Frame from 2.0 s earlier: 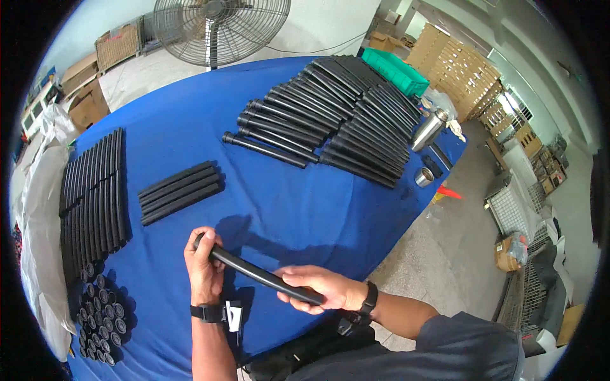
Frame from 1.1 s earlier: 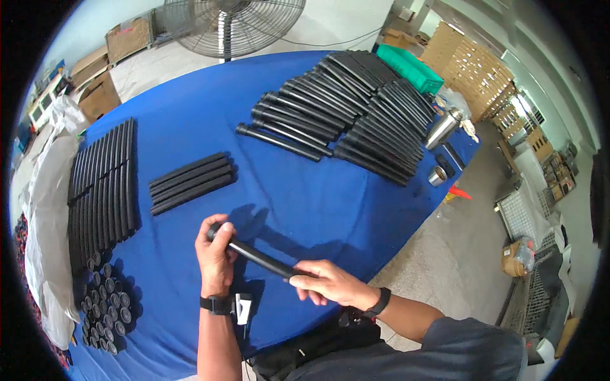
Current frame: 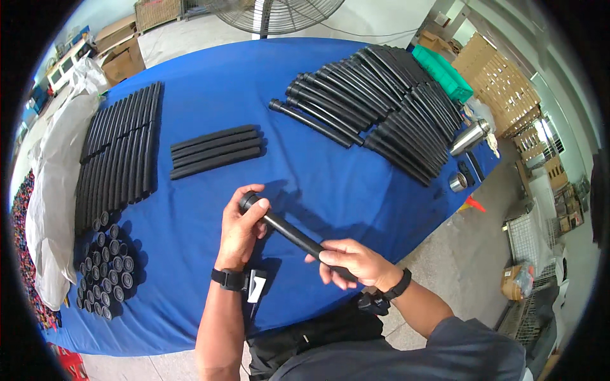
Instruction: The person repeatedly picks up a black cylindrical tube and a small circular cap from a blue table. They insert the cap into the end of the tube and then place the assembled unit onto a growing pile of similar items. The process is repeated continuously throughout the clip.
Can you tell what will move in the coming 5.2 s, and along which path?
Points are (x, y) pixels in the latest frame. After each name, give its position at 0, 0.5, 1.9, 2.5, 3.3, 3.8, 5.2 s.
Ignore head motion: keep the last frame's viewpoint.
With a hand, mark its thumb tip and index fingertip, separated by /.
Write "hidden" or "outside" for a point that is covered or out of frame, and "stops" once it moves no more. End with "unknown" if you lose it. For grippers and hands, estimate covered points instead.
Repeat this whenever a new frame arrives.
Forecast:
black tube with end cap: (298, 238) (311, 239) (304, 213) (318, 108) (319, 107) (321, 115) (321, 115)
black cylindrical tube: (215, 164) (215, 164) (215, 164) (215, 164) (215, 164) (215, 164) (296, 233)
left hand: (265, 199)/(261, 188) (280, 211)/(274, 209) (285, 207)/(281, 197) (276, 205)/(277, 194) (279, 208)/(280, 196) (273, 210)/(276, 232) (114, 208)/(104, 214)
right hand: (321, 258)/(315, 261) (338, 246)/(331, 259) (333, 229)/(335, 213) (335, 123)/(340, 114) (335, 123)/(338, 109) (266, 163)/(250, 147) (321, 247)/(316, 228)

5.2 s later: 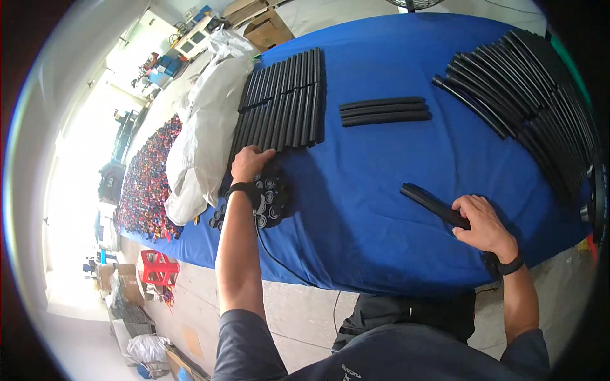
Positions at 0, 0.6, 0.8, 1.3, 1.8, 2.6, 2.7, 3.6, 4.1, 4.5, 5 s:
black cylindrical tube: (441, 210) (441, 209) (440, 210) (440, 210) (461, 188) (461, 215) (460, 214) (468, 202) (463, 206) (460, 208) (461, 210)
small round black cap: hidden hidden hidden (279, 184) (411, 195) (422, 229) stops
left hand: (273, 152)/(260, 156) (277, 149)/(264, 147) (304, 192)/(298, 176) (298, 189)/(295, 169) (424, 173)/(425, 185) (442, 233)/(463, 207) (443, 230)/(463, 205) (453, 217)/(467, 195) (449, 218)/(467, 197) stops
right hand: (459, 230)/(460, 210) (458, 230)/(459, 211) (459, 230)/(458, 211) (458, 231)/(458, 214) (473, 213)/(475, 200) (473, 233)/(476, 212) (472, 229)/(476, 209) (497, 195)/(486, 197) (471, 215)/(482, 192) (476, 222)/(479, 203) (481, 225)/(481, 208)

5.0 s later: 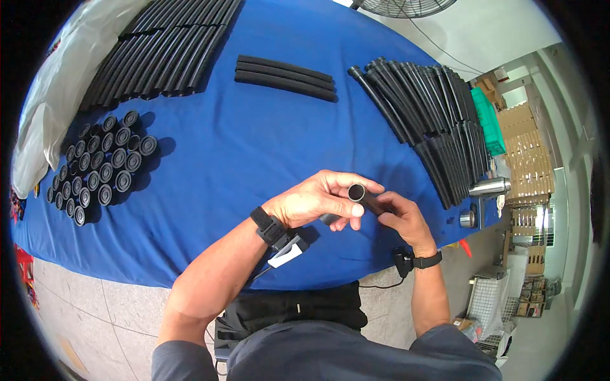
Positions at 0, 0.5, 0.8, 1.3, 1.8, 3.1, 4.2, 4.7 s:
black cylindrical tube: (373, 204) (370, 205) (379, 192) (371, 201) (371, 201) (326, 208) (320, 195) (304, 200)
small round black cap: (330, 218) (329, 215) (337, 182) (340, 184) (345, 193) (302, 147) (295, 148) (272, 151)
left hand: (360, 211)/(378, 192) (362, 205)/(377, 188) (338, 163)/(354, 146) (333, 150)/(347, 172) (340, 172)/(366, 177) (283, 116)/(312, 136) (271, 116)/(304, 132) (253, 112)/(274, 135)
right hand: (377, 219)/(376, 203) (375, 221)/(371, 209) (383, 203)/(370, 202) (373, 204)/(361, 206) (374, 204)/(363, 207) (340, 224)/(316, 225) (328, 225)/(335, 215) (315, 240)/(323, 204)

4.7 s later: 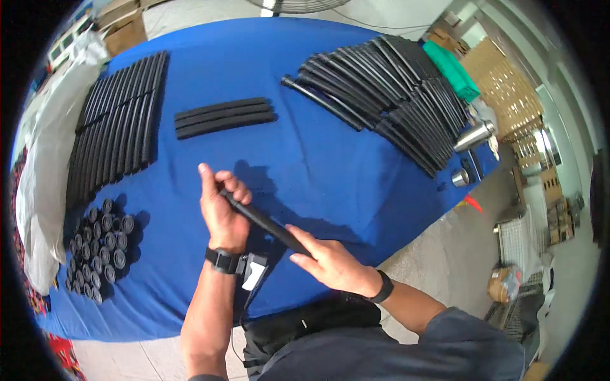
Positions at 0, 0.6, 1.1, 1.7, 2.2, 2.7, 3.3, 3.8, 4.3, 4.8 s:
black cylindrical tube: (270, 227) (301, 229) (299, 230) (305, 226) (301, 222) (300, 223) (304, 213) (303, 208) (303, 210) (306, 222)
small round black cap: (227, 193) (245, 187) (244, 194) (247, 194) (249, 190) (252, 191) (252, 178) (253, 177) (249, 179) (253, 183)
left hand: (199, 165)/(224, 178) (243, 161)/(252, 176) (246, 167)/(248, 186) (250, 168)/(251, 185) (252, 166)/(254, 182) (253, 166)/(255, 182) (263, 161)/(264, 175) (266, 160)/(265, 172) (262, 163)/(262, 175) (265, 172)/(263, 178)
right hand: (294, 259)/(292, 224) (315, 251)/(295, 240) (306, 255)/(307, 228) (314, 251)/(322, 231) (319, 249)/(324, 244) (319, 251)/(328, 237) (340, 227)/(338, 235) (344, 218)/(341, 219) (343, 228)/(339, 227) (329, 235)/(323, 238)

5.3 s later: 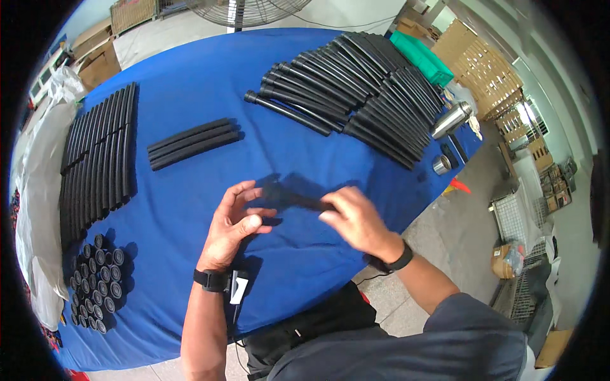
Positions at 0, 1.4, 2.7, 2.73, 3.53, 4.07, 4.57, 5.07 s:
black cylindrical tube: (310, 203) (378, 153) hidden hidden hidden hidden hidden hidden
black cylindrical tube: (194, 150) (194, 150) (211, 191) (214, 195) (275, 190) (277, 189) (271, 189) (290, 209)
small round black cap: (118, 256) (118, 256) (118, 256) (118, 256) (127, 252) (136, 220) (215, 194) (244, 246)
left hand: (259, 213)/(254, 186) (262, 205)/(267, 196) (198, 198)/(210, 181) (202, 198)/(215, 182) (132, 254)/(130, 225) (141, 227)/(140, 209) (205, 179)/(217, 180) (268, 219)/(277, 187)
right hand: (325, 215)/(327, 201) (325, 153)/(317, 155) (309, 150)/(290, 153) (307, 152)/(287, 156) (285, 199)/(269, 200) (286, 199)/(270, 199) (286, 201)/(267, 196) (310, 230)/(310, 208)

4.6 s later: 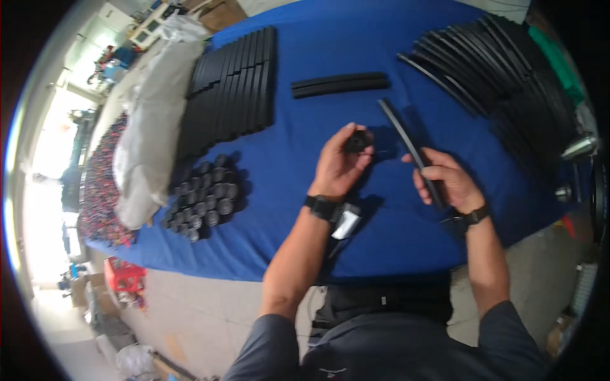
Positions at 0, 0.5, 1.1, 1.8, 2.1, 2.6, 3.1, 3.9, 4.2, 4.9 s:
black cylindrical tube: (414, 152) (423, 178) (428, 194) (459, 153) (425, 180) (432, 184) (431, 188) (440, 181) stops
small round black cap: (357, 142) (376, 199) (376, 212) (386, 205) (386, 208) (382, 210) (380, 210) (378, 168) (382, 172) (392, 165)
left hand: (349, 125)/(360, 129) (406, 180)/(420, 152) (408, 207)/(431, 178) (420, 184)/(432, 185) (420, 197)/(435, 169) (416, 194)/(436, 168) (415, 199)/(436, 174) (378, 145)/(384, 131) (375, 140)/(391, 157) (380, 143)/(400, 147)
right hand: (424, 169)/(406, 159) (436, 205)/(442, 184) (441, 207)/(444, 186) (478, 155)/(480, 143) (458, 174)/(451, 183) (443, 193)/(451, 172) (449, 202)/(448, 181) (448, 182)/(436, 180) (445, 185)/(434, 181) (445, 186)/(434, 182)

